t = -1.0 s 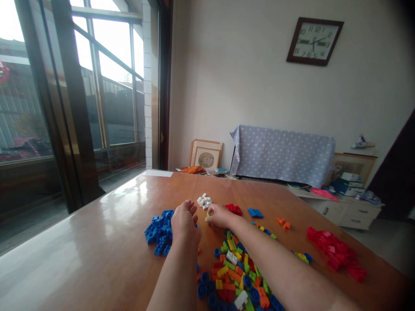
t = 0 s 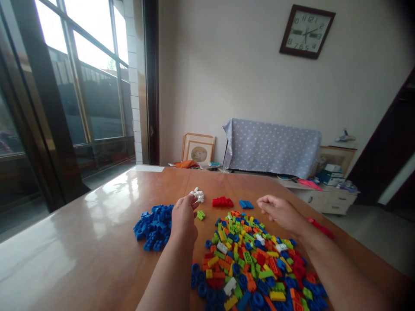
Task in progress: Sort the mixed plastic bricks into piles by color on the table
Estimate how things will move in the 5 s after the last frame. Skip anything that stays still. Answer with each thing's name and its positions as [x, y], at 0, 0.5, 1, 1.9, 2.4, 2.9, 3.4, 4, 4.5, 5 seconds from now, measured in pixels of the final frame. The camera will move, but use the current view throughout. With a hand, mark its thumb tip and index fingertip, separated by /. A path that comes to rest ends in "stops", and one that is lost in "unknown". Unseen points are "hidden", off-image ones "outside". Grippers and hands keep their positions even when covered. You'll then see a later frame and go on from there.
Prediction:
left hand: [194, 196]/[194, 196] [224, 204]/[220, 209] [233, 209]/[227, 210] unknown
right hand: [258, 203]/[256, 205] [276, 210]/[284, 223] stops

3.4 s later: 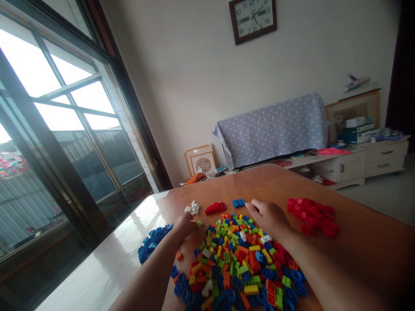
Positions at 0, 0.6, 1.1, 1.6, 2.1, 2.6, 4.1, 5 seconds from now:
right hand: [249, 205]/[257, 215] [249, 205]/[257, 215] [248, 205]/[257, 215] [248, 205]/[257, 214] [252, 209]/[256, 216] [259, 217]/[256, 221] [254, 216]/[254, 216] [254, 217]/[255, 220]

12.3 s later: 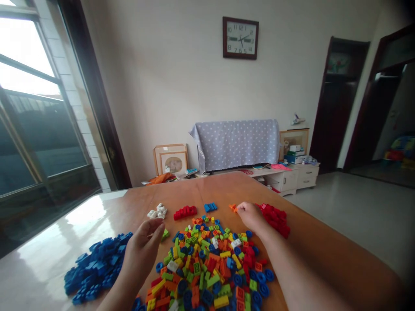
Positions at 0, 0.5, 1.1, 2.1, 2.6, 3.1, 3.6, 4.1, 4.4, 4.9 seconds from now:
right hand: [239, 211]/[238, 214] [241, 214]/[238, 212] [239, 214]/[238, 211] [224, 222]/[221, 217] [217, 225]/[213, 222] [198, 228]/[188, 228] [223, 222]/[218, 224] [224, 217]/[221, 214] [227, 215]/[222, 210] [233, 213]/[229, 209]

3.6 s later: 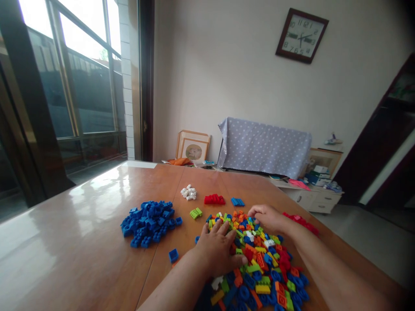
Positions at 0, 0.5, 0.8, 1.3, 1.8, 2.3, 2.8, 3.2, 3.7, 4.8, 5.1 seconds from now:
small yellow brick: hidden hidden hidden hidden hidden hidden hidden hidden [265, 221] [270, 209] [270, 210]
right hand: [256, 217]/[249, 218] [256, 213]/[250, 210] [259, 213]/[253, 206] [265, 213]/[259, 208] unknown

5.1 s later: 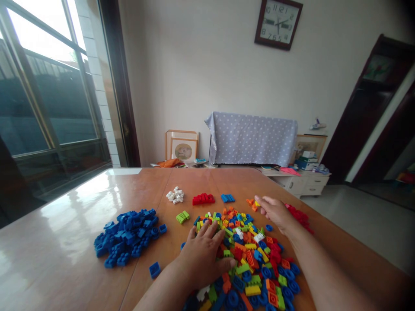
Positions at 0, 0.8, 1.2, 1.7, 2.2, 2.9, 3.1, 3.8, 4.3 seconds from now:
left hand: [237, 264]/[228, 230] [237, 264]/[228, 232] [227, 252]/[232, 233] [217, 240]/[225, 236] [219, 234]/[224, 224] [182, 214]/[185, 211] [180, 214]/[184, 211] [193, 226]/[194, 229] [195, 233]/[192, 236]

